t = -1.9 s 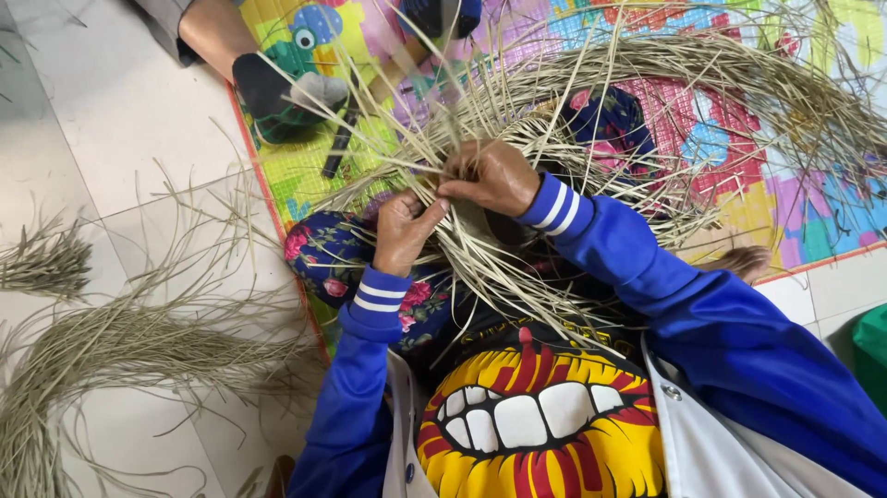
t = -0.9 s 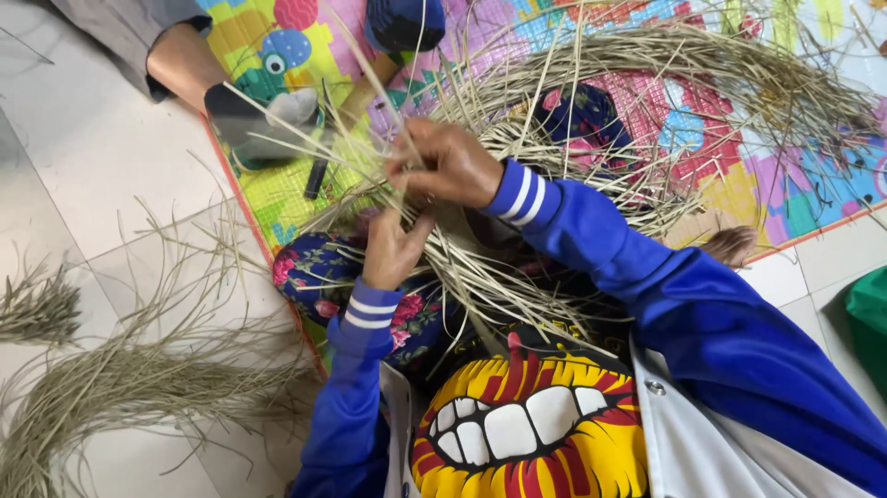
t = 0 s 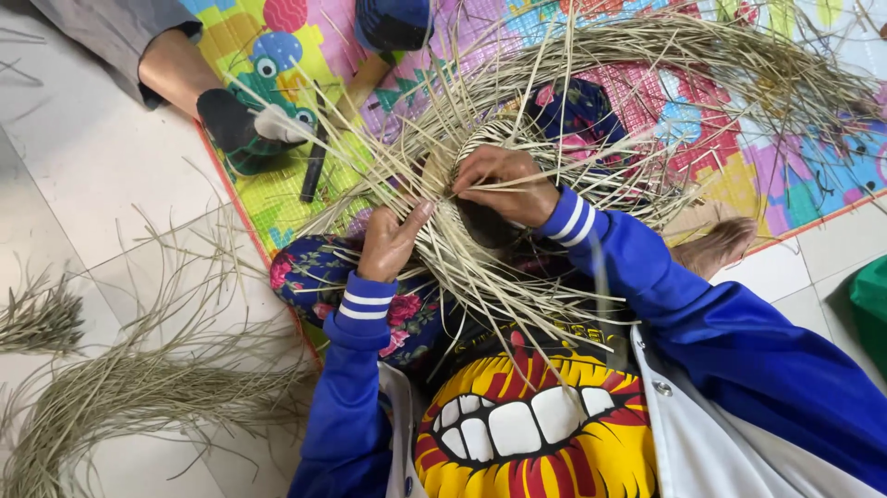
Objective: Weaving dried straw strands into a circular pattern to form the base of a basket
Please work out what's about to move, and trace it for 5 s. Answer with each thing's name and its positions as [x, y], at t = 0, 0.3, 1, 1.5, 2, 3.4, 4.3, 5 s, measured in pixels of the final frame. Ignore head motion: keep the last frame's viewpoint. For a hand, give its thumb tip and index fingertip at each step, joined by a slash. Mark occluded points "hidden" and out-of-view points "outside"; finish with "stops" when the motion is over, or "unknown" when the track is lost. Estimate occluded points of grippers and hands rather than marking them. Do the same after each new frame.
left hand: [438, 192]/[403, 244] [421, 196]/[400, 238] [421, 196]/[395, 237] [423, 202]/[404, 242] [430, 215]/[423, 191] [433, 197]/[430, 222] [442, 197]/[416, 233] [443, 201]/[423, 180]
right hand: [459, 195]/[459, 192] [444, 210]/[444, 208] [449, 204]/[444, 140] [437, 197]/[435, 195] [429, 206]/[435, 198] [428, 194]/[435, 172] [449, 197]/[445, 194] [447, 201]/[454, 187]

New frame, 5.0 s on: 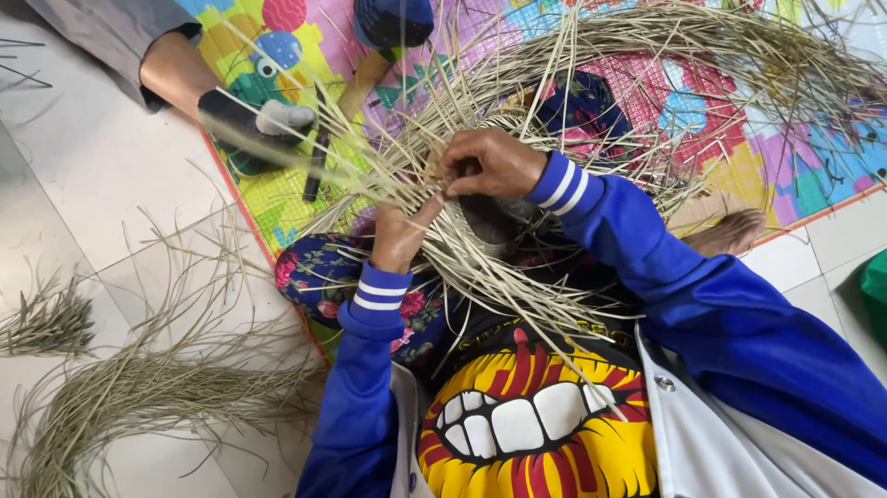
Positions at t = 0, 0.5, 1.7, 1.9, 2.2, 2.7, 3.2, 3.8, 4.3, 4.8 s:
left hand: [442, 196]/[422, 175] [440, 198]/[439, 193] [437, 201]/[411, 239] [433, 202]/[431, 212] [444, 197]/[442, 192] [445, 200]/[445, 198] [450, 198]/[445, 193] [447, 201]/[440, 191] [445, 200]/[441, 186] [442, 199]/[431, 189]
right hand: [445, 197]/[452, 182] [448, 204]/[448, 198] [444, 179]/[447, 180] [429, 187]/[438, 186] [439, 193]/[444, 183] [461, 212]/[460, 210] [426, 125]/[439, 122] [444, 189]/[453, 176] [440, 180]/[459, 178] [445, 187]/[444, 176]

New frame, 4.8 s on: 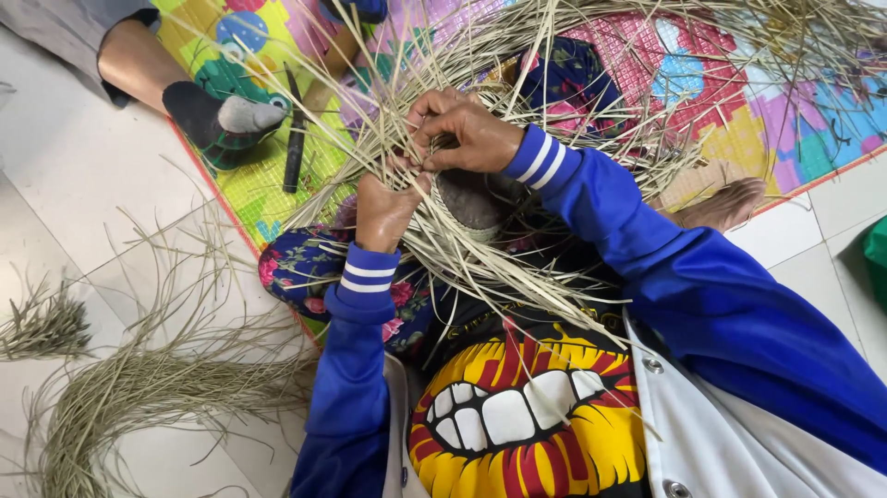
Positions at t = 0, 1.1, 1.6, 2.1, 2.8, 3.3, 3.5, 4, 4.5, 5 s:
left hand: [424, 181]/[413, 171] [424, 174]/[419, 167] [420, 177]/[419, 172] [428, 166]/[420, 172] [229, 160]/[270, 153] [404, 213]/[409, 211] [400, 207]/[403, 189] [402, 207]/[403, 197] [402, 216]/[405, 204] [405, 216]/[405, 212]
right hand: [427, 168]/[424, 157] [422, 162]/[427, 152] [411, 147]/[431, 151] [472, 225]/[472, 225] [507, 251]/[486, 256] [440, 225]/[437, 216] [425, 222]/[428, 210] [436, 232]/[444, 212] [438, 220]/[445, 221] [481, 201]/[489, 197]

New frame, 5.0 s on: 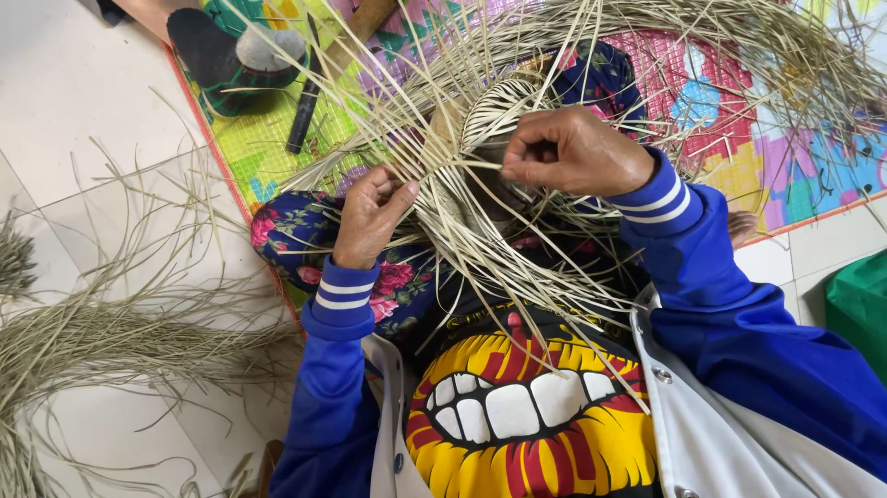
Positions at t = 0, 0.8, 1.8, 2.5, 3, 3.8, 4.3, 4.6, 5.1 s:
left hand: [417, 185]/[417, 181] [426, 180]/[424, 179] [406, 183]/[409, 173] [409, 177]/[394, 159] [409, 178]/[397, 159] [422, 172]/[406, 151] [419, 182]/[418, 166] [423, 171]/[427, 173] [430, 166]/[433, 173]
right hand: [509, 177]/[517, 175] [476, 139]/[442, 126] [420, 194]/[415, 188] [396, 169]/[409, 155] [420, 198]/[421, 191] [423, 167]/[419, 167] [418, 189]/[424, 181] [434, 177]/[425, 167] [432, 174]/[435, 176]

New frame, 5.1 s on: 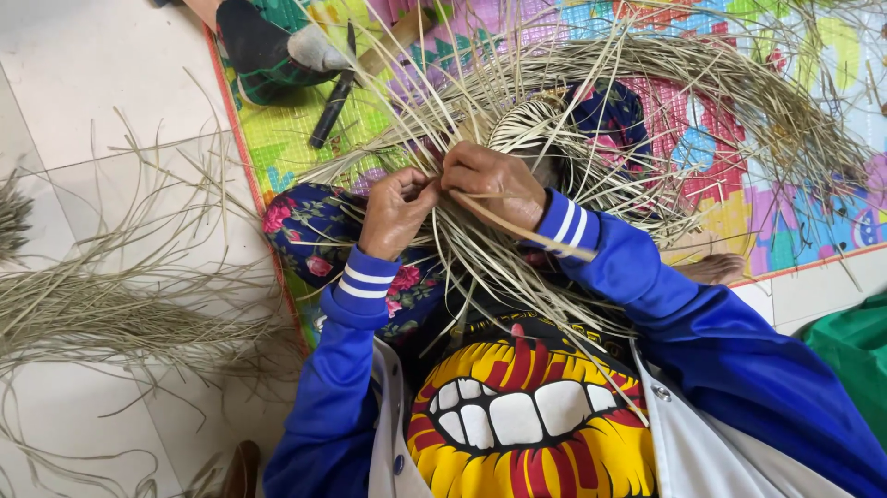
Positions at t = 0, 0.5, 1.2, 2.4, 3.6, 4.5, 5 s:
right hand: [447, 187]/[450, 189] [405, 171]/[411, 161] [476, 201]/[473, 201] [423, 169]/[425, 154] [442, 176]/[450, 173] [435, 184]/[441, 184] [424, 170]/[435, 153]

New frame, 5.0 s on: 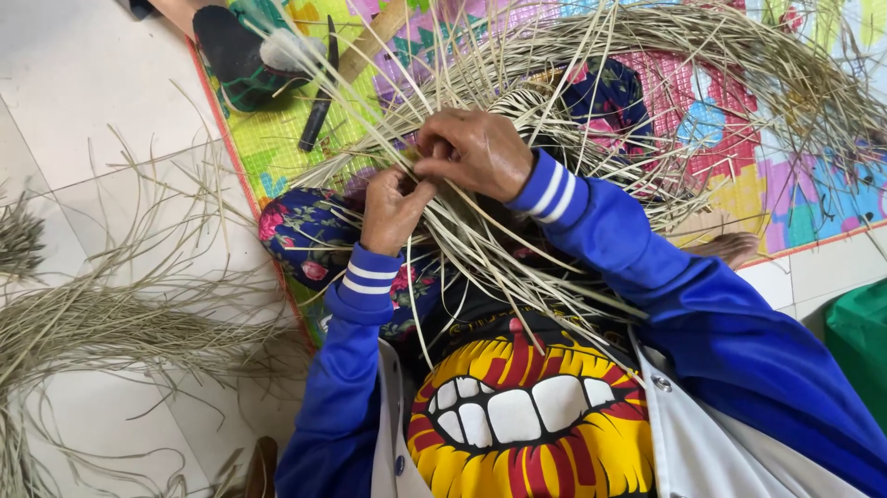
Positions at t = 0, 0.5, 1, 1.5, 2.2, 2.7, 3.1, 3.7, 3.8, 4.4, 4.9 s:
partly woven straw basket: [492, 159] [496, 160] [500, 161] [508, 165] [511, 167] [513, 168] [512, 171] [505, 168] stops
left hand: [434, 175]/[437, 187] [431, 175]/[433, 184] [433, 161]/[426, 159] [440, 162]/[413, 212] [472, 168]/[455, 181] [479, 168]/[464, 169] [479, 168]/[462, 171] [468, 164]/[453, 163] [467, 163]/[451, 163] [465, 163]/[452, 161] [476, 157]/[463, 162]
right hand: [419, 165]/[428, 146] [444, 203]/[458, 184] [445, 214]/[455, 209] [450, 224]/[458, 224] [484, 221]/[491, 220] [497, 241]/[501, 233] [491, 160]/[489, 160] [494, 154]/[496, 159] [489, 154]/[494, 159] [496, 136]/[503, 144] [494, 153]/[490, 150]

